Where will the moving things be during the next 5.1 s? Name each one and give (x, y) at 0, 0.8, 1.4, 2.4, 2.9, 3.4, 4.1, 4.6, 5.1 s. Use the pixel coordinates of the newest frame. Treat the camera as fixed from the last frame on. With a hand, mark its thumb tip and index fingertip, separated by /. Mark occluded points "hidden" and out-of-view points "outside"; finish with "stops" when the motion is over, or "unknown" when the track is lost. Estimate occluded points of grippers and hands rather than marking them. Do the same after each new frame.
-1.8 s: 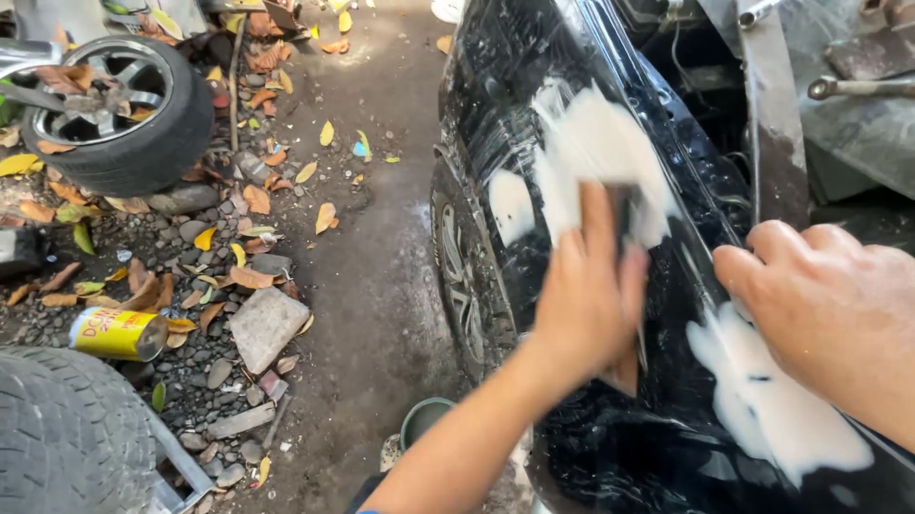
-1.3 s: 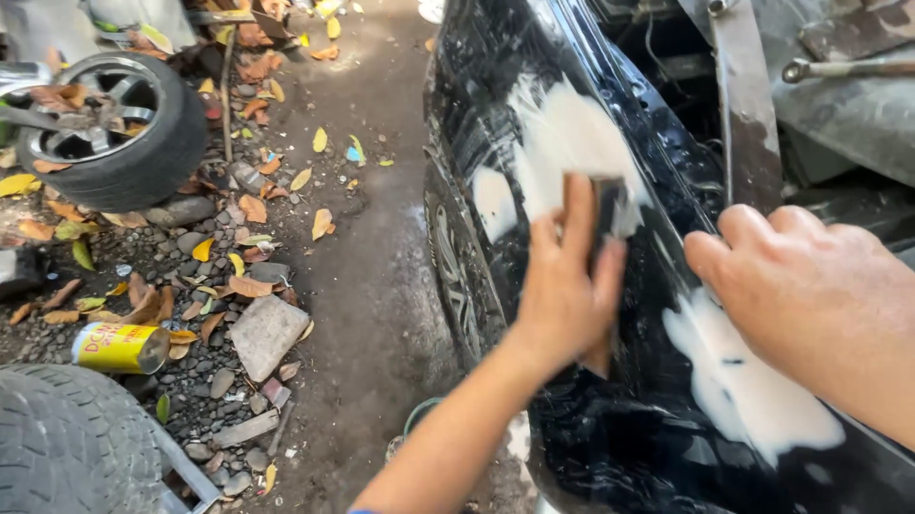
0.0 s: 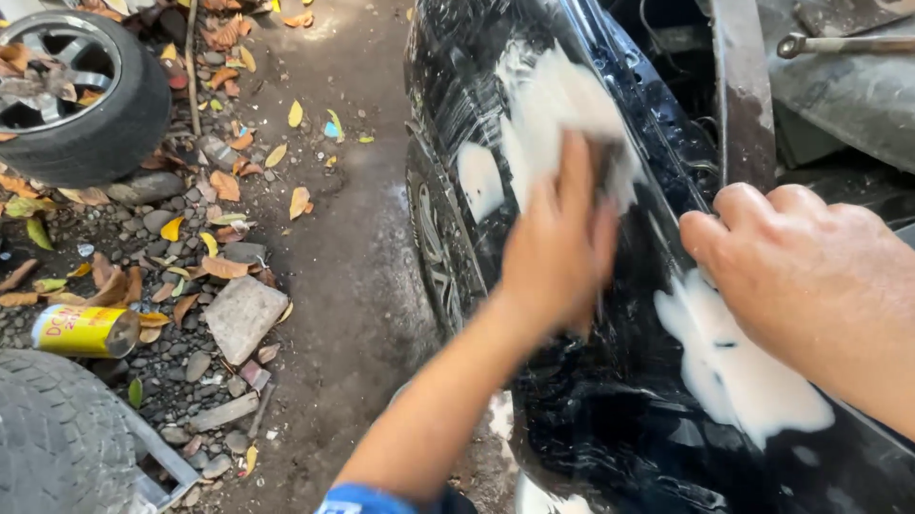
sanding block wrapped in sandpaper: (595, 221) (614, 242) (533, 156) (589, 263) (575, 275) (548, 226) (589, 261) (559, 317) (559, 251)
small gray rag: hidden hidden hidden (712, 273) (707, 286) (710, 295) (710, 294) (790, 200) (613, 120)
left hand: (607, 213)/(565, 135) (626, 242)/(594, 162) (541, 119)/(488, 78) (589, 231)/(531, 171) (580, 240)/(526, 179) (559, 191)/(513, 136) (609, 239)/(548, 169) (578, 305)/(526, 240) (568, 211)/(513, 162)
right hand: (735, 274)/(721, 243) (737, 279)/(724, 253) (724, 275)/(720, 250) (704, 281)/(707, 253) (707, 277)/(692, 251) (693, 290)/(693, 257) (709, 295)/(688, 258) (779, 231)/(759, 191) (603, 139)/(618, 103)

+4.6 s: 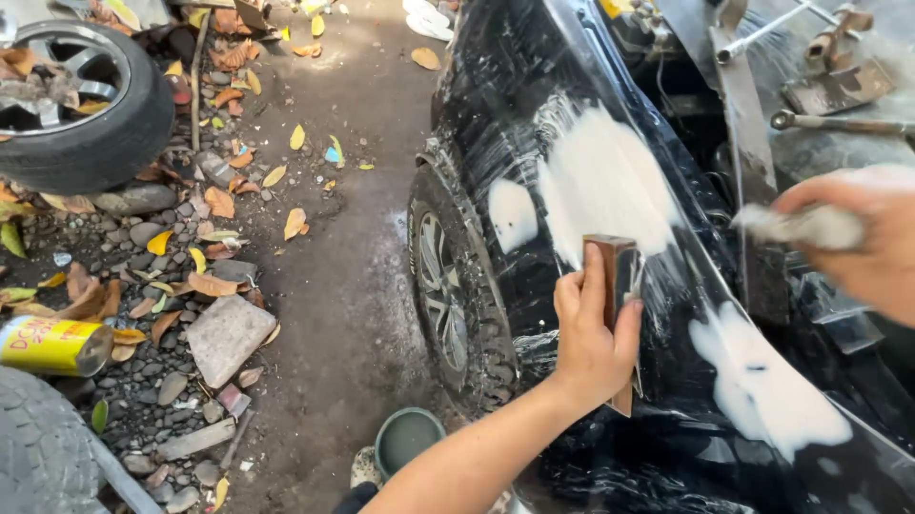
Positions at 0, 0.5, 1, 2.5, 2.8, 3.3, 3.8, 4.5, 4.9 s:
sanding block wrapped in sandpaper: (618, 317) (606, 261) (574, 188) (595, 206) (653, 247) (622, 204) (584, 144) (650, 230) (648, 230)
small gray rag: (808, 227) (677, 146) (763, 298) (713, 288) (714, 289) (719, 285) (713, 278) (714, 284) (710, 285)
left hand: (633, 307)/(590, 246) (618, 224)/(567, 179) (587, 157)/(536, 120) (609, 172)/(568, 112) (656, 246)/(625, 172) (642, 192)/(610, 123) (612, 134)/(573, 73) (663, 241)/(634, 160) (660, 244)/(628, 174)
right hand: (798, 252)/(782, 218) (667, 162)/(683, 133) (734, 317)/(745, 282) (691, 309)/(706, 240) (692, 313)/(717, 267) (689, 302)/(693, 248) (687, 299)/(708, 248) (686, 303)/(701, 232) (680, 302)/(695, 241)

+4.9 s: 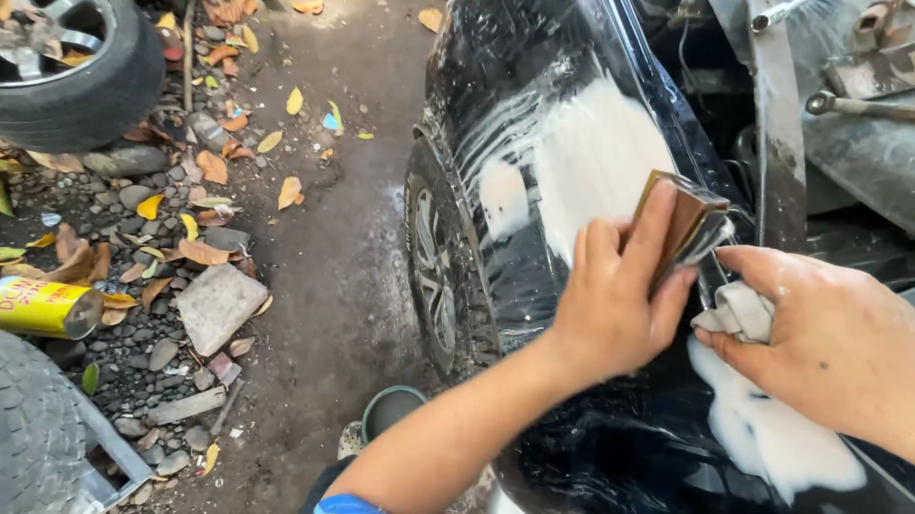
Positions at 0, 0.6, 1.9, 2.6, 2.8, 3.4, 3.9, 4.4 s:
sanding block wrapped in sandpaper: (672, 250) (596, 160) (574, 191) (592, 254) (573, 206) (664, 247) (626, 163) (584, 133)
small gray rag: (739, 313) (738, 314) (739, 304) (726, 306) (721, 300) (723, 303) (730, 301) (723, 309)
left hand: (685, 265)/(653, 184) (614, 119)/(563, 60) (593, 156)/(535, 110) (611, 215)/(559, 157) (582, 156)/(532, 114) (674, 270)/(645, 190) (646, 156)/(610, 77) (606, 102)/(560, 34)
right hand: (703, 330)/(725, 260) (700, 334)/(720, 266) (695, 327)/(714, 275) (685, 320)/(713, 249) (684, 321)/(710, 258) (683, 321)/(710, 255) (679, 318)/(704, 261) (687, 326)/(716, 262)

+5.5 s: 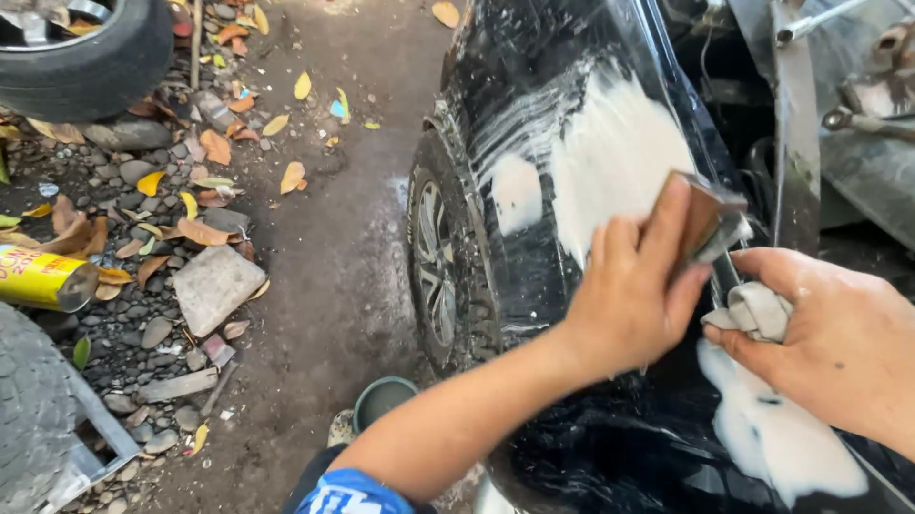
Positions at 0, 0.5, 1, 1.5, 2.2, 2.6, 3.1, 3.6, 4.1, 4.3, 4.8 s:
sanding block wrapped in sandpaper: (686, 248) (637, 222) (606, 192) (576, 163) (609, 266) (660, 237) (643, 147) (605, 125) (598, 201) (620, 252) (617, 165)
small gray rag: (752, 311) (754, 316) (768, 311) (745, 302) (757, 303) (752, 298) (752, 294) (754, 276) (746, 293) (758, 297) (760, 291)
left hand: (691, 248)/(661, 162) (655, 213)/(625, 134) (625, 146)/(576, 93) (592, 131)/(540, 88) (622, 227)/(569, 175) (674, 232)/(630, 155) (672, 104)/(644, 49) (642, 86)/(631, 79) (619, 153)/(564, 105) (640, 215)/(587, 157) (646, 128)/(611, 75)
right hand: (708, 326)/(739, 263) (707, 335)/(733, 272) (720, 327)/(735, 272) (700, 318)/(731, 264) (710, 322)/(742, 254) (707, 314)/(746, 246) (703, 309)/(732, 252) (708, 293)/(742, 230) (709, 311)/(741, 245) (713, 316)/(742, 249) (714, 307)/(746, 243)

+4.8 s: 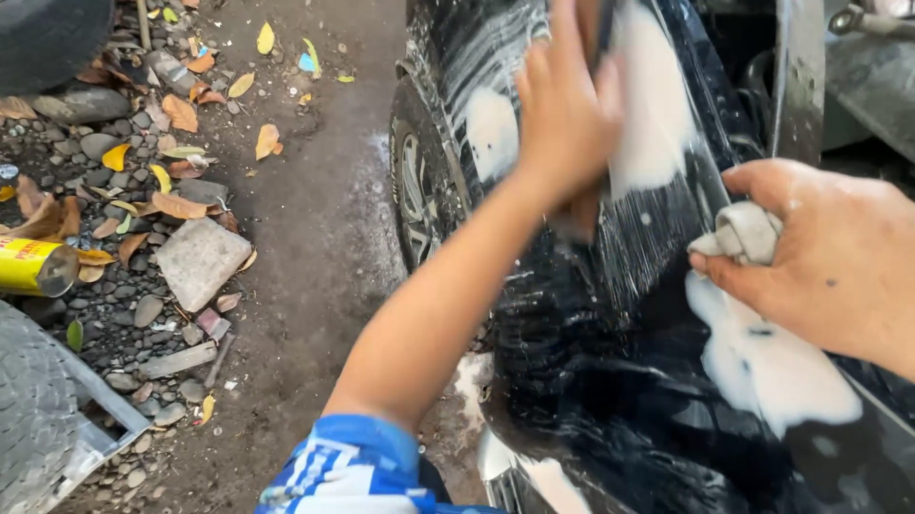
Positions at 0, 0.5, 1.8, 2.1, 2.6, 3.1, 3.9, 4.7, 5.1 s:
sanding block wrapped in sandpaper: (586, 109) (536, 78) (407, 330) (412, 326) (412, 331) (411, 329) (411, 332) (412, 333) (414, 339)
small gray rag: (742, 234) (739, 249) (780, 260) (775, 259) (781, 262) (772, 257) stops
left hand: (616, 62)/(572, 2) (549, 25)/outside (380, 291)/(412, 296) (385, 289)/(415, 292) (389, 296)/(416, 301) (388, 300)/(415, 307) (394, 305)/(415, 310) stops
right hand: (693, 255)/(727, 182) (692, 276)/(718, 209) (742, 298)/(782, 211) (738, 299)/(775, 213) (745, 301)/(779, 223) (739, 291)/(776, 234) (743, 295)/(781, 228) (744, 300)/(786, 254) (742, 292)/(787, 250)

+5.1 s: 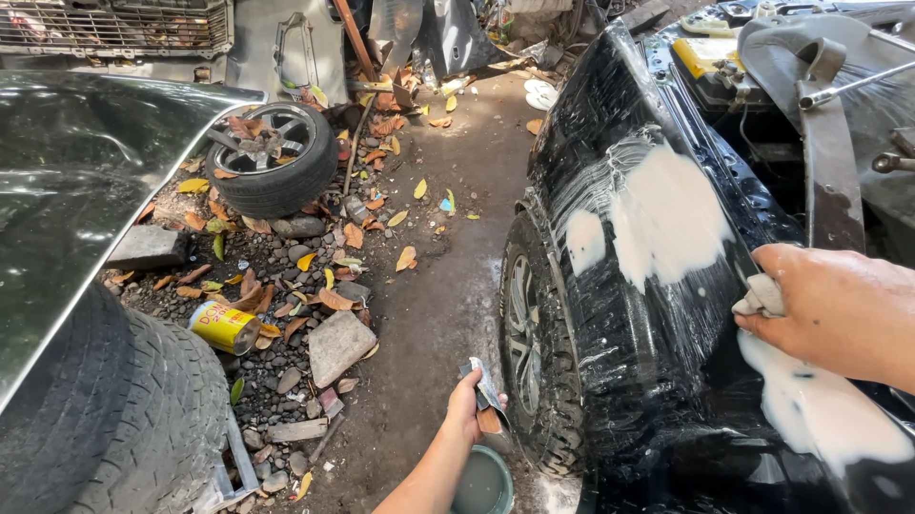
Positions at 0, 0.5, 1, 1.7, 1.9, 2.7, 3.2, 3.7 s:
sanding block wrapped in sandpaper: (489, 401) (483, 409) (480, 449) (488, 492) (481, 478) (467, 455) (473, 473) (481, 476)
small gray rag: (761, 296) (769, 285) (762, 287) (791, 285) (588, 312) (536, 446) (503, 492) (507, 500)
left hand: (477, 369)/(493, 379) (470, 375)/(488, 386) (466, 416)/(489, 428) (477, 461)/(484, 460) (458, 446)/(478, 443) (452, 427)/(460, 407) (468, 434)/(472, 405) (475, 439)/(479, 411)
right hand: (741, 321)/(772, 295) (752, 310)/(787, 284) (746, 310)/(782, 284) (767, 295)/(760, 248) (570, 356)/(552, 267) (542, 428)/(539, 435) (483, 487)/(488, 483) (481, 495)/(490, 490)

